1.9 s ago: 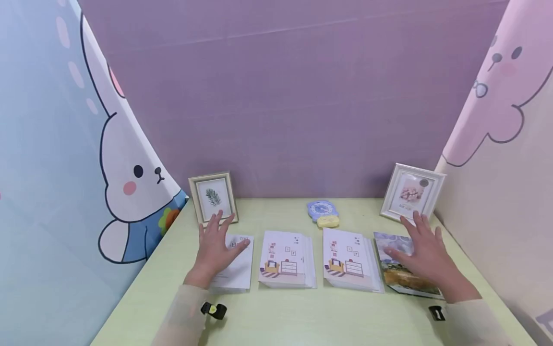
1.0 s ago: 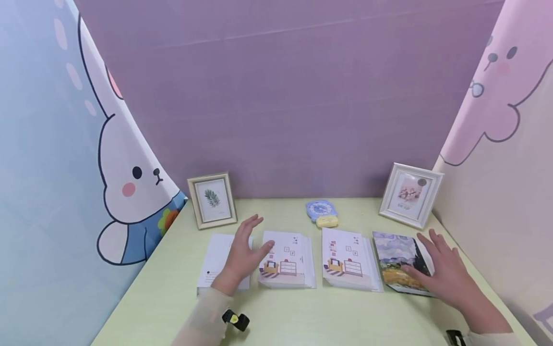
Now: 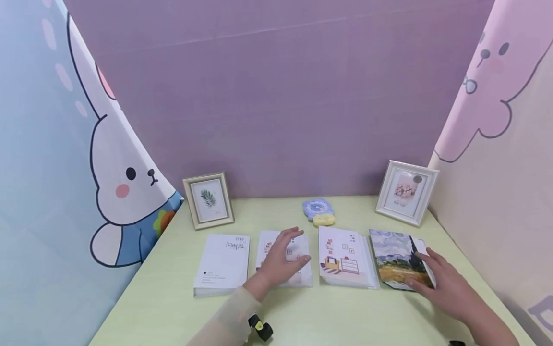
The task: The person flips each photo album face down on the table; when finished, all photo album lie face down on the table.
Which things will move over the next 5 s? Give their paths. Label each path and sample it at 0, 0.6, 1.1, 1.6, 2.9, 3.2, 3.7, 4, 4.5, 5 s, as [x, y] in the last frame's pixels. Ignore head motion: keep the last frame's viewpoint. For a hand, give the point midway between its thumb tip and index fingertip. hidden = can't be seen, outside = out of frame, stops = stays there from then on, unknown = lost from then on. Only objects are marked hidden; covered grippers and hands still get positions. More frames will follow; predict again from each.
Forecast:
landscape painting photo album: [400, 259] [400, 259] [400, 259] [400, 259] [398, 259] [397, 259] [397, 254] [395, 253] stops
left hand: [304, 245] [327, 249] [342, 251] [355, 255] [382, 270] [380, 271] [380, 264] [380, 261] stops

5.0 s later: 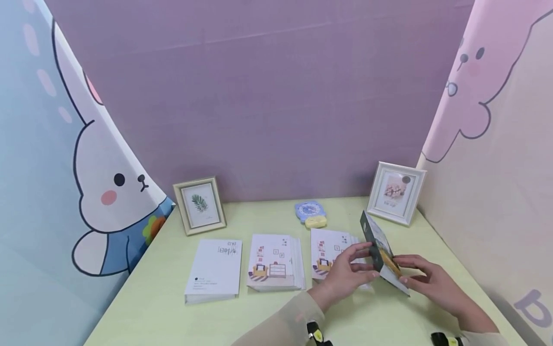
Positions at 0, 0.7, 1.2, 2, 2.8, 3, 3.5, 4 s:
landscape painting photo album: [383, 251] [388, 249] [393, 247] [399, 249] [402, 252] [401, 253] [401, 256] [401, 259]
left hand: [374, 260] [383, 266] [389, 269] [397, 287] [399, 298] stops
right hand: [397, 271] [400, 263] [404, 258] [421, 252] [432, 252] [434, 254] [432, 257] [431, 262]

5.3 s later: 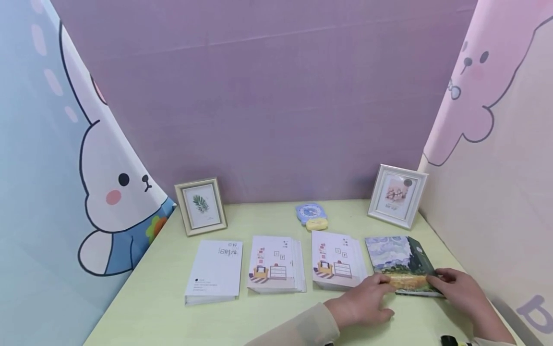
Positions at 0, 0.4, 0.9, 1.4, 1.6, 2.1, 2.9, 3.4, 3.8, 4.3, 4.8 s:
left hand: [395, 301] [396, 304] [391, 296] [366, 275] [353, 266] [329, 259] [313, 264] [314, 268] stops
right hand: [432, 274] [429, 271] [427, 262] [407, 255] [393, 252] [365, 249] [333, 260] [335, 268] stops

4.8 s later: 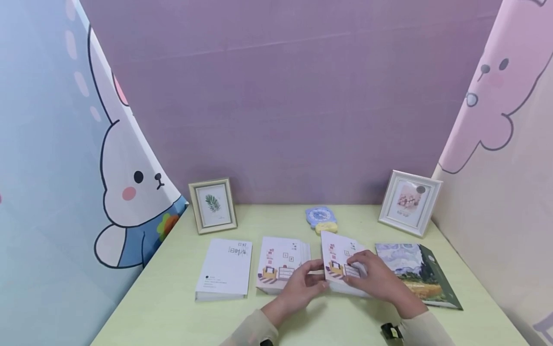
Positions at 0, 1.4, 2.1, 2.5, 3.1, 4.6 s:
white photo album with furniture drawing: [346, 264] [335, 259] [331, 256] [331, 255] [342, 255] [352, 264]
left hand: [325, 273] [321, 267] [322, 264] [323, 265] [332, 272] [341, 280]
right hand: [344, 273] [338, 264] [336, 258] [336, 257] [350, 247] [364, 252]

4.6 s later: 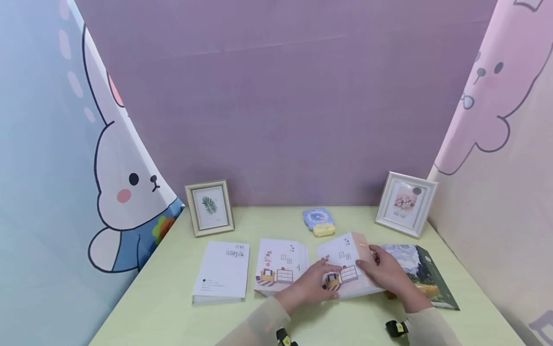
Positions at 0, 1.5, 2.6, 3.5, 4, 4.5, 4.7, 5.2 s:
right hand: [361, 253] [359, 263] [358, 265] [350, 256] [321, 258] [300, 264] [295, 265] [287, 268]

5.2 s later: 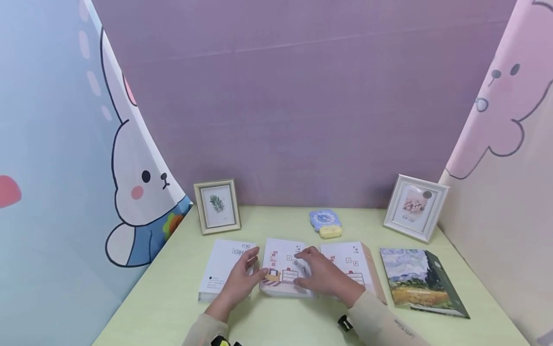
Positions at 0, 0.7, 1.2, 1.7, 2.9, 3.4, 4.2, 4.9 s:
white photo album with furniture drawing: [288, 267] [289, 268] [289, 267] [288, 267] [288, 265] [287, 264] [285, 261] [281, 257]
right hand: [293, 269] [291, 277] [292, 278] [292, 279] [290, 276] [289, 275] [286, 270] [284, 262]

